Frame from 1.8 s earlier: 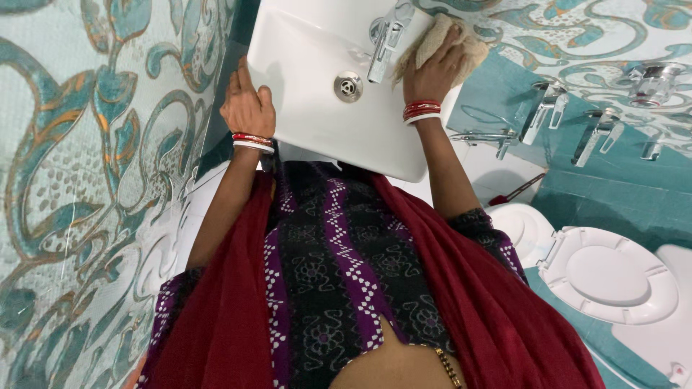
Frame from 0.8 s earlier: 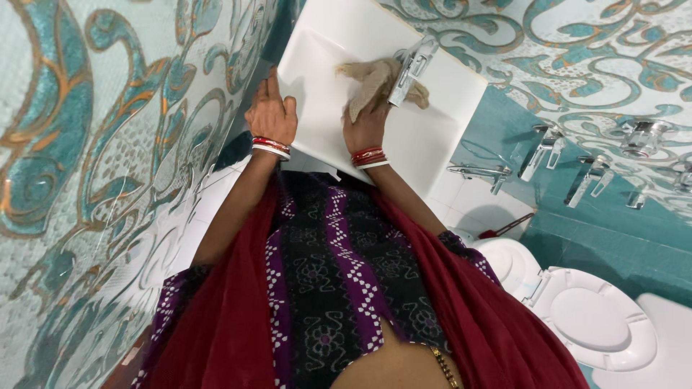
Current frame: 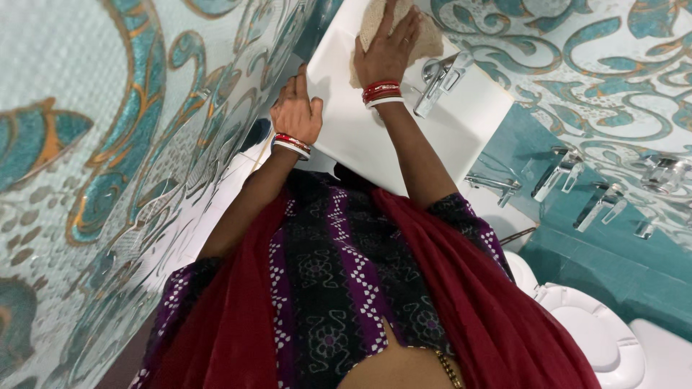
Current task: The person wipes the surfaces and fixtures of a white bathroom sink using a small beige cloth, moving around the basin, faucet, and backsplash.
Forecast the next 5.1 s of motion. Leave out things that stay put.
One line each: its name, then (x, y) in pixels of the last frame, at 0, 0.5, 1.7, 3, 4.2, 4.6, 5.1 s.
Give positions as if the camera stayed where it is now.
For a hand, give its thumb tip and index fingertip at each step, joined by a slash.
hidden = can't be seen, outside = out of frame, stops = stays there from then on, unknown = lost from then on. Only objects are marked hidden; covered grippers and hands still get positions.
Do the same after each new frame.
small beige cloth: (395, 32) (349, 34) (329, 126) (337, 141) (360, 136) (347, 104) (369, 106)
left hand: (314, 100)/(300, 65) (313, 98)/(296, 60) (308, 94)/(303, 67) (314, 101)/(305, 73) (316, 94)/(305, 72) (317, 94)/(308, 72) (301, 107)/(287, 83)
right hand: (358, 37)/outside (331, 69)/(332, 22) (337, 149)/(331, 122) (336, 166)/(341, 130) (343, 155)/(351, 124) (330, 132)/(328, 94) (355, 127)/(363, 94)

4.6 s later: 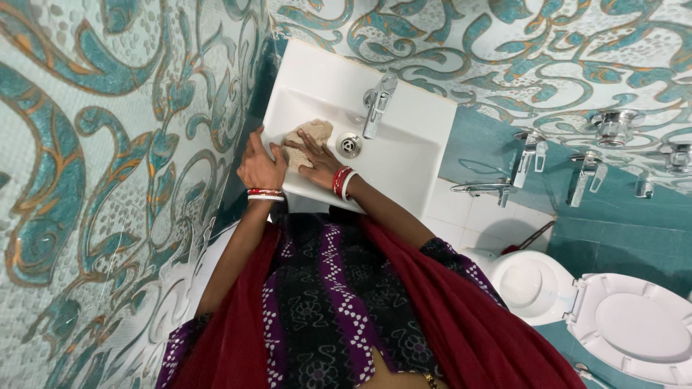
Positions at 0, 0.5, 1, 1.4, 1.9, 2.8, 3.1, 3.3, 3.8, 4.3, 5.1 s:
small beige cloth: (306, 144) (329, 138) (419, 173) (434, 157) (446, 111) (410, 92) (394, 114) (393, 118) (360, 125) (325, 87) (273, 93)
left hand: (272, 144)/(259, 128) (261, 159)/(243, 143) (280, 150)/(263, 130) (277, 145)/(259, 125) (270, 146)/(254, 128) (266, 145)/(249, 125) stops
right hand: (299, 172)/(287, 140) (322, 161)/(320, 130) (394, 194)/(415, 166) (411, 175)/(445, 149) (435, 110)/(465, 95) (373, 108)/(393, 82) (364, 115)/(393, 97) (365, 117)/(396, 104) (346, 123)/(389, 121) (298, 83)/(326, 57) (268, 129)/(254, 82)

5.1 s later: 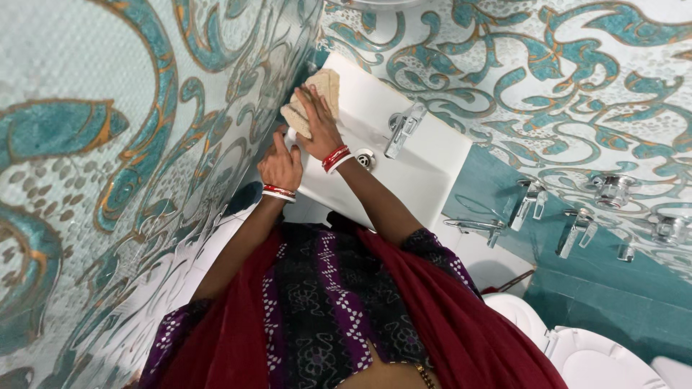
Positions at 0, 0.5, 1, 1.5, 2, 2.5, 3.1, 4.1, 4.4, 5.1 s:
small beige cloth: (314, 100) (303, 146) (317, 181) (380, 207) (387, 177) (344, 154) (335, 145) (430, 204) (452, 163) (461, 166)
left hand: (295, 145)/(282, 126) (296, 147)/(280, 129) (294, 147)/(282, 127) (293, 148)/(284, 131) (292, 148)/(284, 130) (291, 148)/(284, 131) (293, 149)/(287, 132) (305, 149)/(299, 132) (313, 137)/(310, 120) (292, 155)/(280, 137)
right hand: (299, 131)/(301, 87) (304, 173)/(304, 131) (324, 199)/(317, 168) (377, 223)/(378, 199) (369, 193)/(384, 167) (330, 172)/(346, 140) (322, 163)/(333, 128) (416, 217)/(450, 204) (443, 164)/(472, 166) (460, 158)/(455, 154)

